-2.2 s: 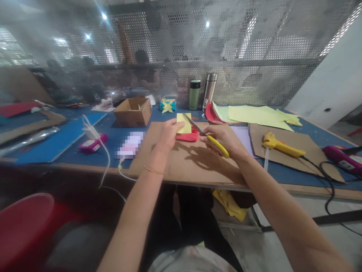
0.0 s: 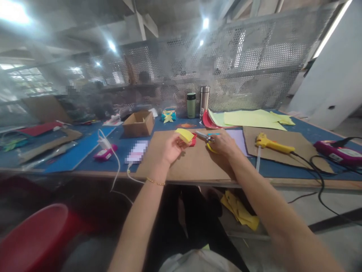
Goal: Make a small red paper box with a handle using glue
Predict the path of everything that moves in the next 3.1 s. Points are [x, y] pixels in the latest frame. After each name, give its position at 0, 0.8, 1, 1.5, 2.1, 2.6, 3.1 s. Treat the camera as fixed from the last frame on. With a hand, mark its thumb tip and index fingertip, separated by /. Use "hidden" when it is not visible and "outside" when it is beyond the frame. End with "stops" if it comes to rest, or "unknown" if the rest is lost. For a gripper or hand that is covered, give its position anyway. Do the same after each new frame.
folded yellow paper cutout: [184, 135] [165, 139] [167, 139] [171, 140] [173, 142] [167, 143] [175, 144]
scissors with yellow and red handles: [208, 140] [212, 138] [216, 141] stops
small yellow paper scraps: [187, 138] [187, 138] [187, 138] [190, 133] [183, 128] [147, 106] [140, 120]
left hand: [181, 132]/[182, 133] [163, 137]/[162, 133] [167, 136]/[166, 134] [169, 137]/[168, 135] [170, 139]/[170, 135] [164, 142]/[164, 139] [171, 141]/[166, 135]
right hand: [210, 142]/[210, 141] [213, 138]/[214, 137] [191, 134]/[192, 135] [190, 132]/[189, 130] [185, 126]/[185, 127] [146, 106]/[146, 106] [169, 121]/[170, 123]

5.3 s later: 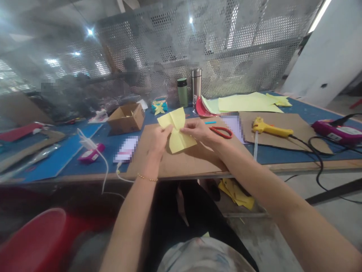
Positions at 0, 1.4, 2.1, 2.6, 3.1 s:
folded yellow paper cutout: [176, 130] [177, 132] [173, 131] [173, 129] [154, 112]
scissors with yellow and red handles: [214, 130] [214, 130] [214, 130] [210, 129] [202, 125]
left hand: [175, 125]/[173, 128] [183, 132]/[180, 128] [177, 130]/[174, 126] [177, 130]/[173, 123] [158, 110]/[150, 104]
right hand: [177, 129]/[185, 134] [178, 135]/[187, 137] [219, 126]/[219, 131] [212, 131]/[211, 126] [195, 132]/[197, 129]

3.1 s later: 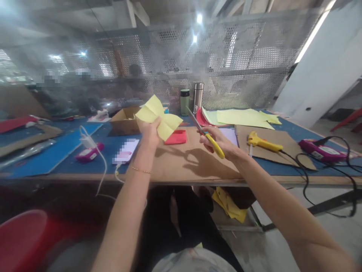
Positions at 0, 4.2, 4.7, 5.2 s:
folded yellow paper cutout: [158, 118] hidden hidden [170, 127]
scissors with yellow and red handles: [204, 134] [181, 140] [179, 139] [176, 138]
right hand: [197, 139]/[198, 137] [197, 149]/[197, 145] stops

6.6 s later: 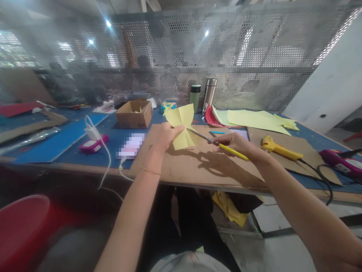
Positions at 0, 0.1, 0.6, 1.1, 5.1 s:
folded yellow paper cutout: [182, 127] [182, 127] [184, 129] [183, 129] [184, 118]
scissors with yellow and red handles: [214, 142] [214, 142] [215, 143] [214, 144] [214, 121]
left hand: [188, 128]/[185, 126] [189, 129]/[185, 127] [188, 128]/[184, 130] [189, 128]/[185, 130] [182, 115]/[184, 122]
right hand: [210, 153]/[209, 151] [210, 153]/[208, 150] [212, 154]/[211, 152] [212, 154]/[210, 152] [198, 126]/[203, 114]

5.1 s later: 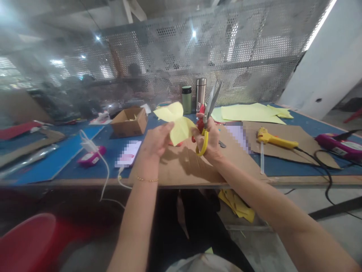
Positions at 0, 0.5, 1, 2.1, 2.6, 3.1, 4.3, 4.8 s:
folded yellow paper cutout: [175, 122] [177, 128] hidden [167, 123] [167, 123] [167, 123] [168, 124] [173, 126]
scissors with yellow and red handles: [205, 121] [200, 124] [193, 134] [196, 134] [196, 134] [197, 134] hidden hidden
right hand: [190, 127]/[194, 114] [185, 127]/[189, 119] [183, 136]/[190, 142] [185, 136]/[189, 140] [185, 137]/[191, 141] [185, 136]/[194, 142] unknown

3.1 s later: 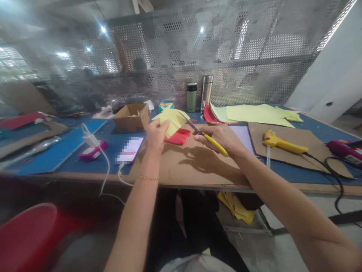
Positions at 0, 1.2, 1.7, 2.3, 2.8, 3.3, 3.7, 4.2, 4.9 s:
folded yellow paper cutout: [170, 120] [172, 122] [177, 124] [178, 125] [179, 129] [179, 131] [177, 132] stops
scissors with yellow and red handles: [201, 133] hidden hidden [211, 136] [213, 138] [213, 139] stops
left hand: [172, 120]/[169, 120] [173, 122]/[171, 122] [177, 126]/[173, 126] [178, 127]/[175, 128] [178, 130]/[177, 130] [179, 132]/[178, 132] [177, 135]/[177, 134] stops

